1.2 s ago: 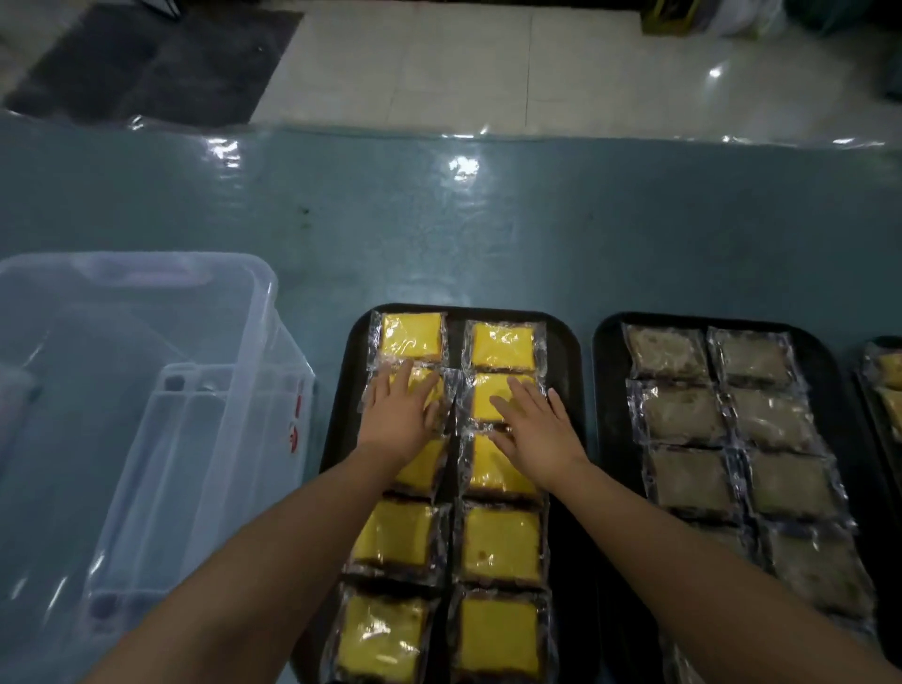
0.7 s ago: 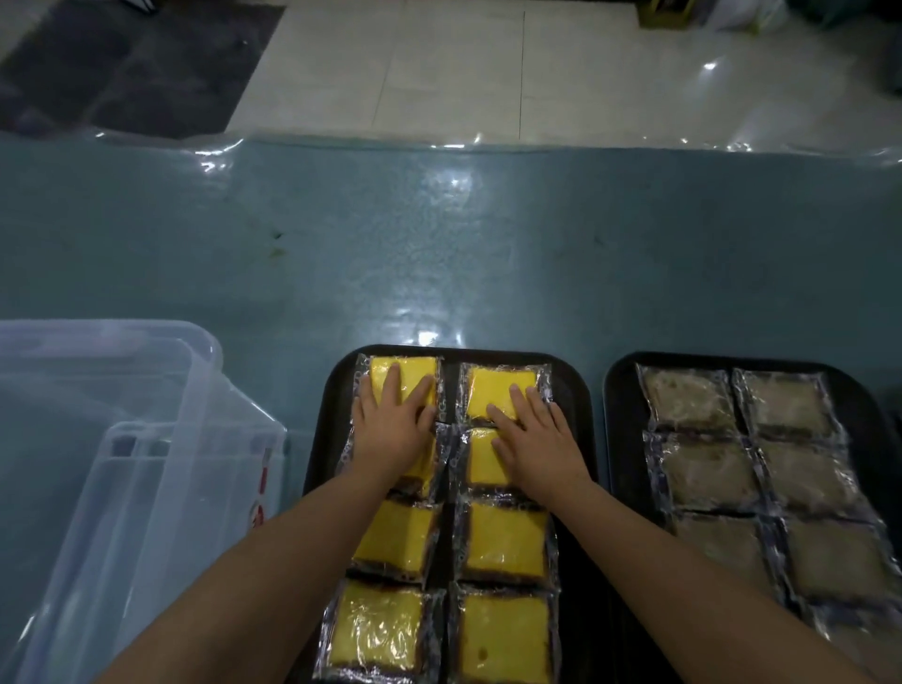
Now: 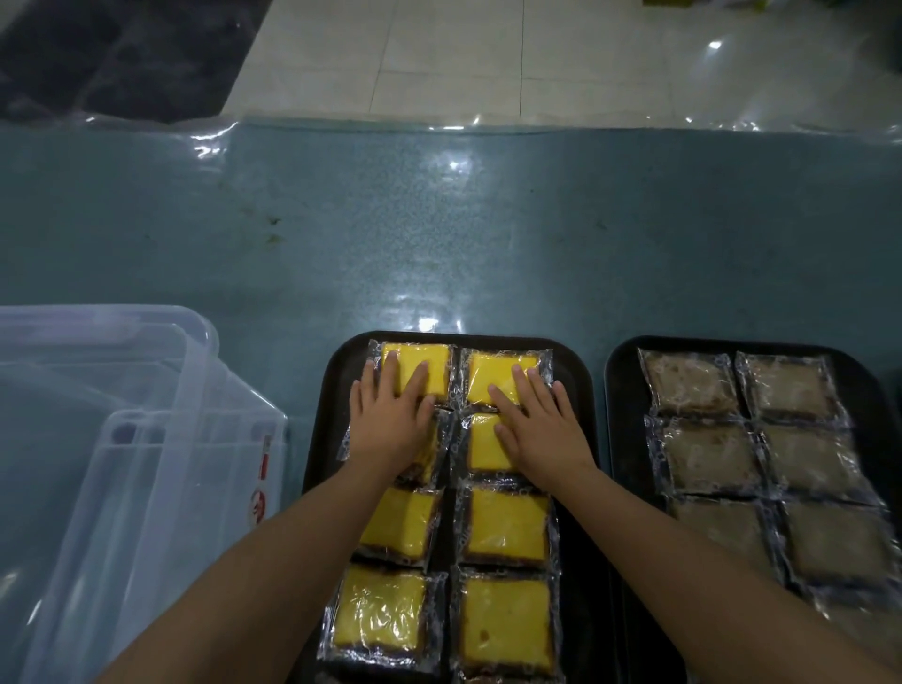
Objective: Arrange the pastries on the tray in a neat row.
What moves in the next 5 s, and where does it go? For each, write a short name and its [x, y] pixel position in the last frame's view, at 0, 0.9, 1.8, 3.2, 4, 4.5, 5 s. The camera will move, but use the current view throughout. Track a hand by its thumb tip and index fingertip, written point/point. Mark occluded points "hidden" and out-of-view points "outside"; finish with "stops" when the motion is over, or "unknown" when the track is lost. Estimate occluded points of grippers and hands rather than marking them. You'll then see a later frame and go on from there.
left hand: [431, 394]/[422, 360] [412, 440]/[397, 408] [382, 542]/[372, 515] [378, 644]/[362, 603] outside outside outside
right hand: [498, 422]/[496, 381] [433, 484]/[437, 452] [423, 567]/[416, 534] [450, 662]/[417, 619] outside outside outside

